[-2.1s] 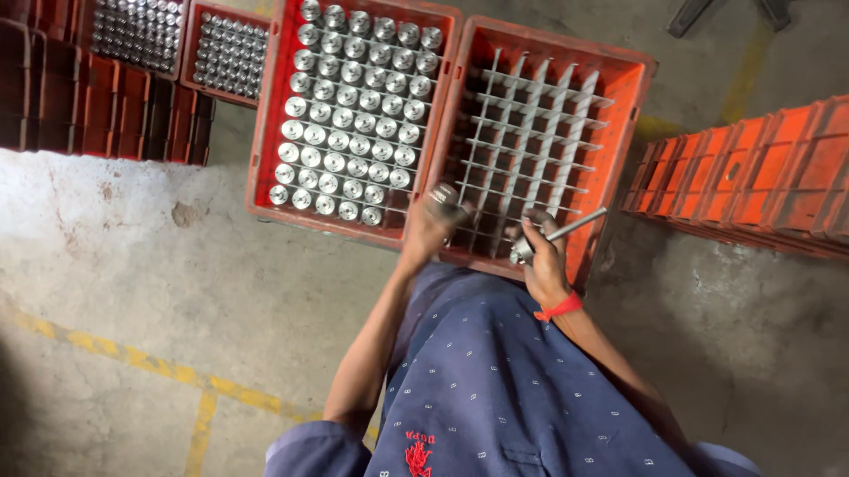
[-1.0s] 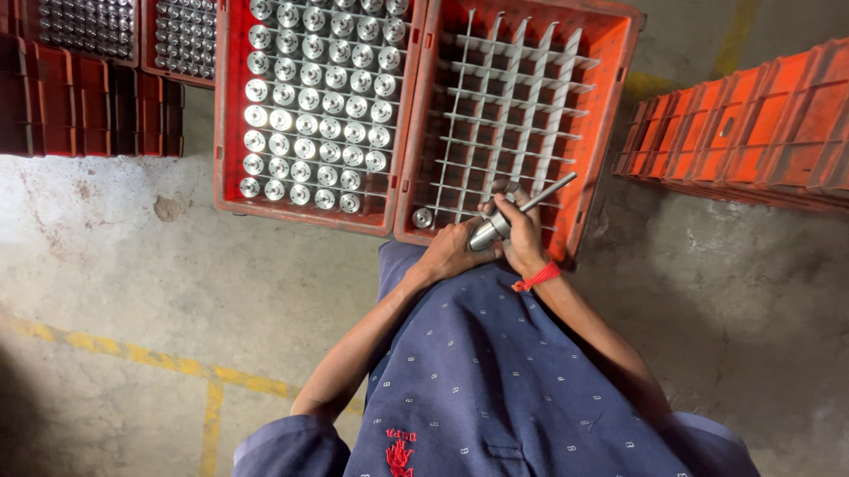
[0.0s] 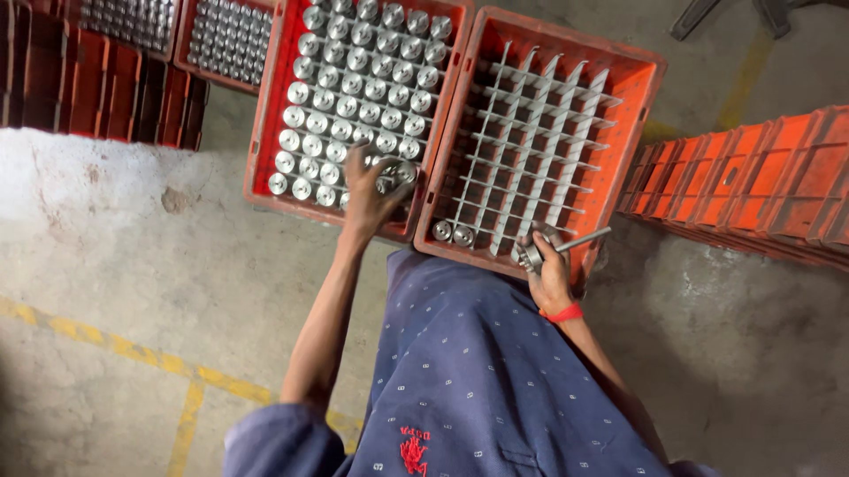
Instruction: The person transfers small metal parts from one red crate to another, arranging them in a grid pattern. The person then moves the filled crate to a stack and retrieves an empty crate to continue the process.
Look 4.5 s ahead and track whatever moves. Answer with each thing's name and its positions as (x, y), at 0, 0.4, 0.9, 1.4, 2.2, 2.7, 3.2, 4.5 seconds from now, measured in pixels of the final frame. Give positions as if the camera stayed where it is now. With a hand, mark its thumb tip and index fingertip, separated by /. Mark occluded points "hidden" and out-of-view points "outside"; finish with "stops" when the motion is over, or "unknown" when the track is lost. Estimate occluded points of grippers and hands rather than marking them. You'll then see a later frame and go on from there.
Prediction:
silver cylindrical metal part: (405, 172) (466, 216) (526, 259) (483, 241) stops
silver cylindrical metal part: (409, 148) (409, 148) (409, 148) (409, 148) (408, 155) (498, 250) (520, 263) (508, 247)
left hand: (409, 185)/(395, 159) (483, 216)/(473, 213) (527, 277)/(517, 249) (473, 252)/(483, 238) (414, 170)/(403, 141) (500, 259)/(494, 238) (528, 279)/(513, 254) (422, 145)/(409, 119)
right hand: (537, 236)/(534, 226) (528, 225)/(527, 215) (531, 227)/(529, 218) (549, 228)/(548, 219) (527, 228)/(527, 220) (533, 216)/(531, 207) (537, 227)/(535, 219) (541, 239)/(539, 229)

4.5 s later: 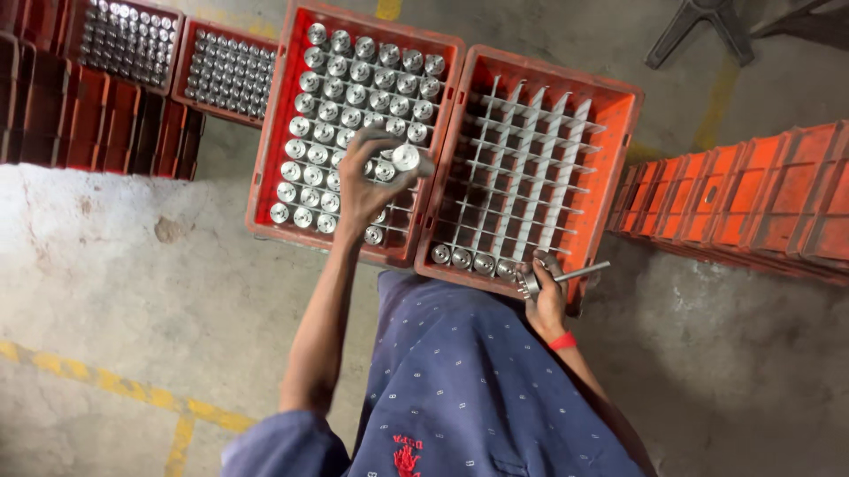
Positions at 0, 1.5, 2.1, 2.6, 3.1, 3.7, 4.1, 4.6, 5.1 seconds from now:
metal gauge tool with rod handle: (539, 281) (565, 292) (547, 299) (535, 269) (593, 281) (585, 300) (552, 291) (528, 271) (527, 269)
silver cylindrical metal part: (406, 159) (527, 275) stops
silver cylindrical metal part: (417, 133) (417, 133) (386, 147) (500, 281) (522, 288) (540, 285) hidden hidden hidden
silver cylindrical metal part: (423, 110) (423, 110) (423, 110) (423, 110) (423, 110) (423, 110) (419, 110) (465, 216) (509, 281)
left hand: (418, 172)/(405, 148) (413, 175)/(411, 158) (404, 169)/(398, 146) (513, 297)/(505, 276) (522, 305)/(528, 273) (403, 137)/(399, 110) (426, 122)/(417, 91) (481, 228)/(468, 221) (516, 296)/(503, 271)
right hand: (535, 259)/(533, 250) (565, 271)/(564, 261) (543, 277)/(544, 266) (531, 245)/(528, 238) (594, 259)/(593, 250) (590, 280)/(589, 270) (554, 273)/(554, 262) (524, 251)/(524, 240) (519, 244)/(515, 236)

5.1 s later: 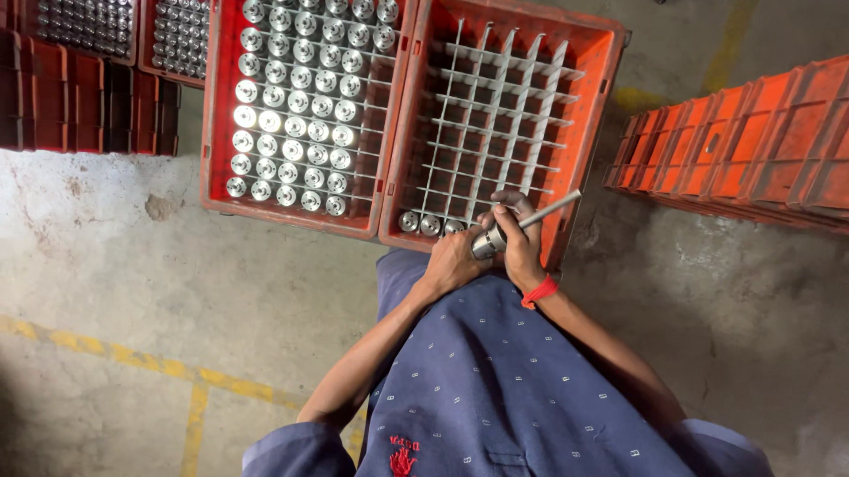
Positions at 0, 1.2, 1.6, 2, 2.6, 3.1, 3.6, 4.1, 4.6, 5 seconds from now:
metal gauge tool with rod handle: (507, 233) (536, 249) (536, 267) (506, 229) (502, 230) (544, 224) (541, 273) (539, 305) (547, 239) (555, 260)
silver cylindrical metal part: (484, 246) (415, 198) stops
silver cylindrical metal part: (383, 37) (383, 37) (384, 39) (439, 205) (475, 243) (437, 203) stops
silver cylindrical metal part: (387, 11) (387, 11) (387, 11) (387, 11) (387, 11) (387, 11) (387, 11) (370, 40) (498, 251) (527, 276)
left hand: (498, 261)/(486, 236) (389, 80)/(390, 49) (400, 59)/(384, 26) (458, 214)/(451, 197) (490, 260)/(482, 240) (430, 229)/(443, 203) (398, 48)/(389, 14) (393, 62)/(365, 25) (503, 263)/(500, 241) (543, 293)/(531, 274)
right hand: (497, 207)/(494, 199) (537, 226)/(536, 217) (536, 243)/(535, 235) (504, 206)/(503, 198) (493, 207)/(488, 200) (543, 204)/(544, 196) (544, 249)/(543, 242) (539, 280)/(537, 272) (540, 214)/(538, 201) (543, 236)/(539, 228)

